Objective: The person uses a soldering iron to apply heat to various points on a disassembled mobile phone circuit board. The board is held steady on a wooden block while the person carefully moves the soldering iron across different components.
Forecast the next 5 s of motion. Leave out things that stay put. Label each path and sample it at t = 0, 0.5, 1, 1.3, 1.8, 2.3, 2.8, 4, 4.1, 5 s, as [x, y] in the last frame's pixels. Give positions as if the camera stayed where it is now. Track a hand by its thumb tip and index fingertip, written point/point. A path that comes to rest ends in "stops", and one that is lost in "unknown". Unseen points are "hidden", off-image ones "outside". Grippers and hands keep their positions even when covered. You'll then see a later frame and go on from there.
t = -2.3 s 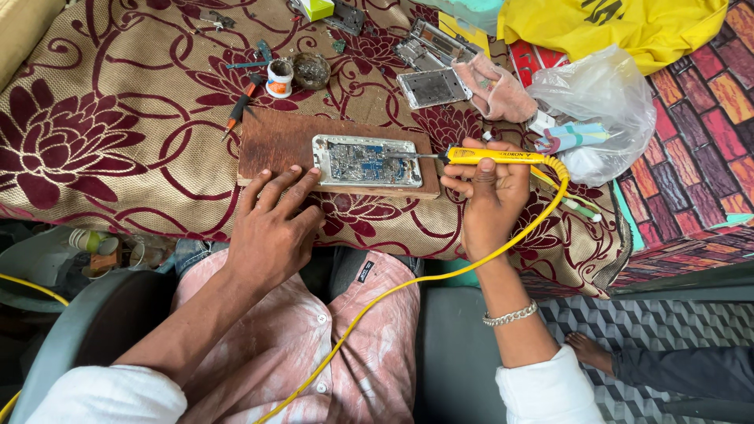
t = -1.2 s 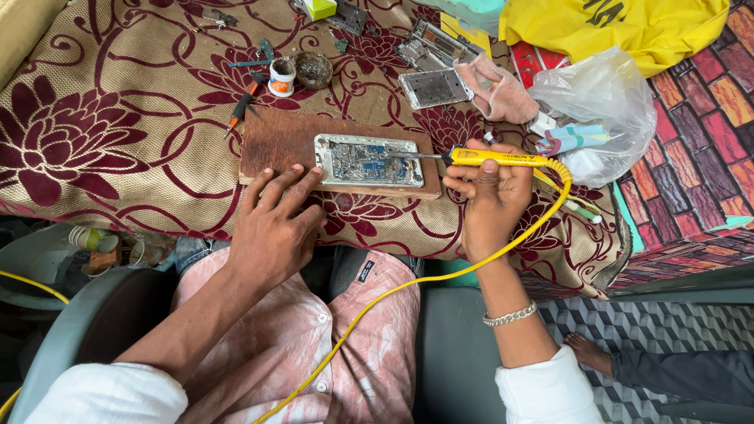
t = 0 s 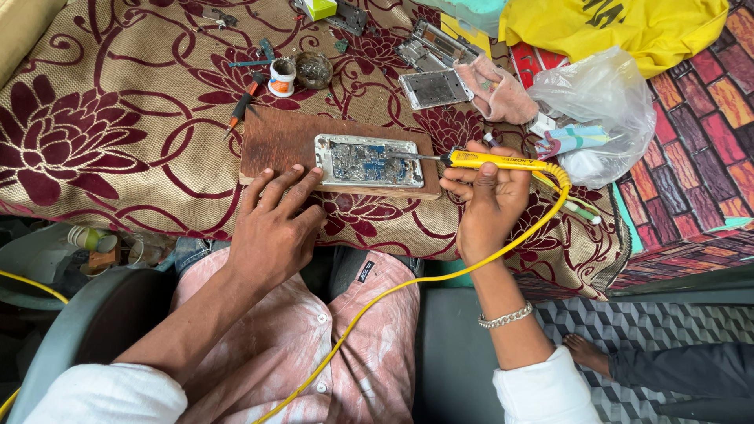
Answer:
yellow soldering iron: [472, 160] [472, 160] [494, 160] [503, 164] [492, 164] [491, 164] [491, 164] [493, 163] [491, 162] [487, 164]
right hand: [488, 162]/[493, 151] [488, 162]/[492, 150] [518, 156]/[516, 151] [531, 156]/[523, 151] [521, 157]/[515, 150] [517, 156]/[512, 151] [516, 157]/[513, 150] [518, 156]/[515, 149] [517, 157]/[514, 148] [507, 163]/[510, 150]

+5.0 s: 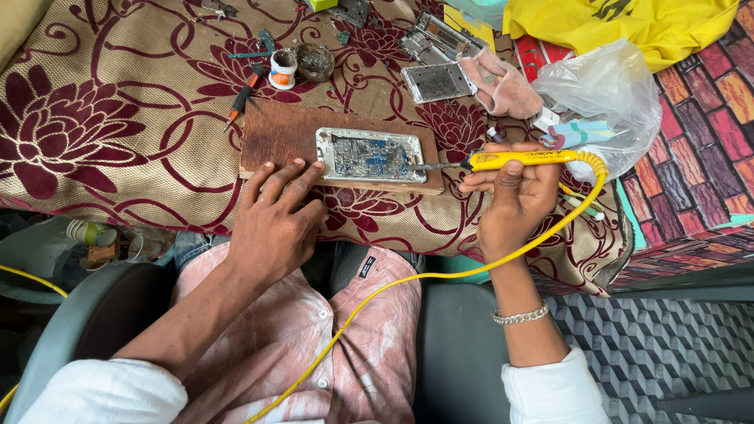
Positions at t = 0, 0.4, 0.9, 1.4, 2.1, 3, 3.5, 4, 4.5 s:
right hand: [513, 160]/[516, 147] [510, 160]/[511, 148] [507, 161]/[509, 149] [513, 161]/[517, 147] [505, 162]/[510, 148] [516, 154]/[516, 144] [516, 156]/[517, 144] [513, 158]/[516, 145] [497, 169]/[502, 154]

